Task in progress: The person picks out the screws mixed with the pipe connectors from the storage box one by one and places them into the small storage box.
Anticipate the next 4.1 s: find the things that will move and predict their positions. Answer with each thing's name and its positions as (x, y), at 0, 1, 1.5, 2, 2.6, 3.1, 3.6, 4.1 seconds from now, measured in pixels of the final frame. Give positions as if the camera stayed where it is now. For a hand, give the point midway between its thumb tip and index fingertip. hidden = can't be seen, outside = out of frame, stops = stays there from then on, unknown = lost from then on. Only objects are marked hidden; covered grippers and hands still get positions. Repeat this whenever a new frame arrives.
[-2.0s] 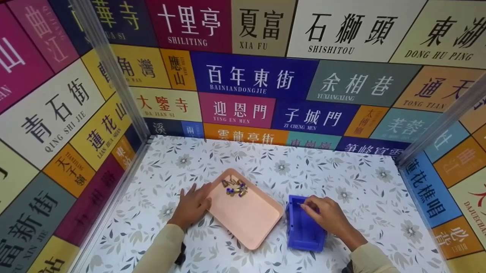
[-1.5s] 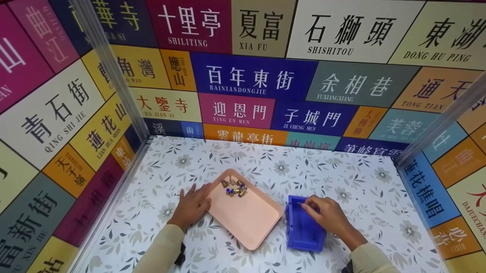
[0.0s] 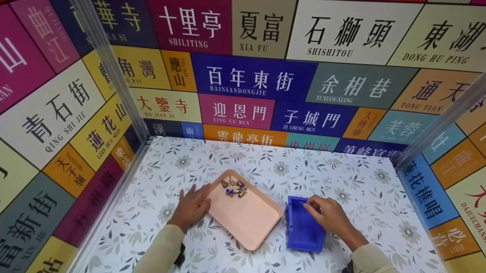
right hand: (311, 203) (288, 195) (269, 186) (253, 179) (238, 174) (232, 175) (230, 177) (232, 180)

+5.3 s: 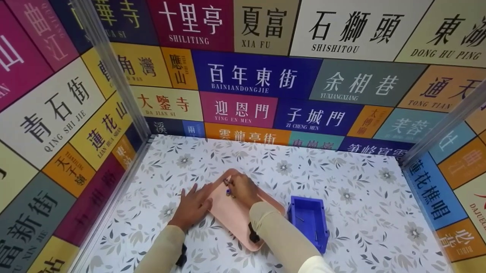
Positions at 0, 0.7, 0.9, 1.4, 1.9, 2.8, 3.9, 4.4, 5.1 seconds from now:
thin dark screw: hidden hidden hidden hidden (229, 183) (235, 180) (266, 175) (280, 183) (299, 196)
right hand: (236, 182) (235, 183) (235, 184) (236, 184) (235, 183) (243, 178) (273, 172) (289, 179) (305, 191)

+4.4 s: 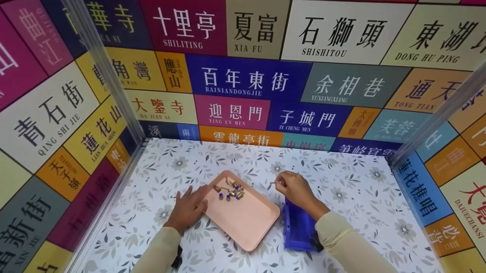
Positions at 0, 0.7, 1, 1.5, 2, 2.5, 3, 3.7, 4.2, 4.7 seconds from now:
thin dark screw: (274, 183) (292, 196) (296, 199) (300, 200) (301, 201) (300, 217) stops
right hand: (282, 179) (298, 191) (302, 194) (307, 197) (308, 199) (308, 199) (307, 199) (303, 199) (283, 195) (259, 189)

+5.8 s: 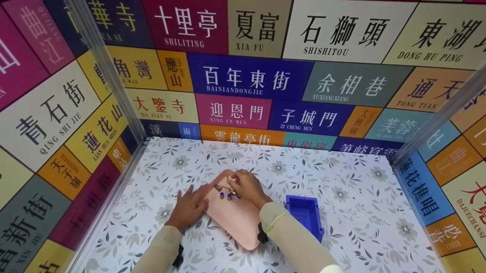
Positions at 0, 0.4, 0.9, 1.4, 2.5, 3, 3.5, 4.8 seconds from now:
thin dark screw: (225, 187) hidden hidden hidden (226, 188) (225, 188) (225, 187) (233, 178)

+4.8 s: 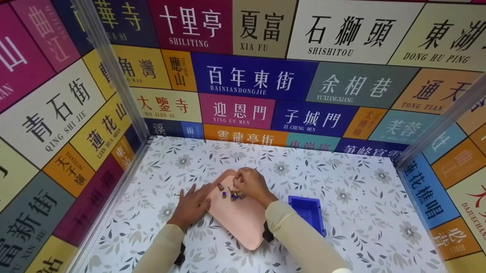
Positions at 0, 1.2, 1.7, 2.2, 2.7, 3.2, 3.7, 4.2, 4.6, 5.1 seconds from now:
thin dark screw: (235, 177) (286, 188) (298, 194) (300, 196) (302, 196) (303, 196) (305, 198) hidden hidden hidden
right hand: (241, 175) (289, 185) (303, 191) (304, 194) (306, 194) (307, 193) (309, 195) (307, 196) (287, 192) (255, 185)

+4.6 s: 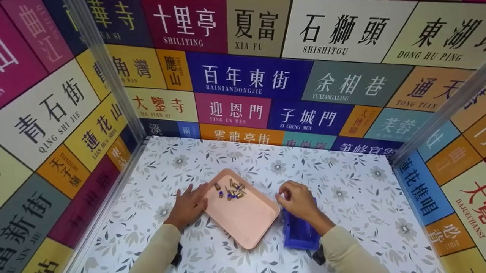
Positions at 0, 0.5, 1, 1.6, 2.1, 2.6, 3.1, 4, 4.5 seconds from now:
right hand: (283, 191) (252, 184) (235, 182) (231, 180) (231, 184) (231, 185) (232, 185) (232, 185) (232, 181)

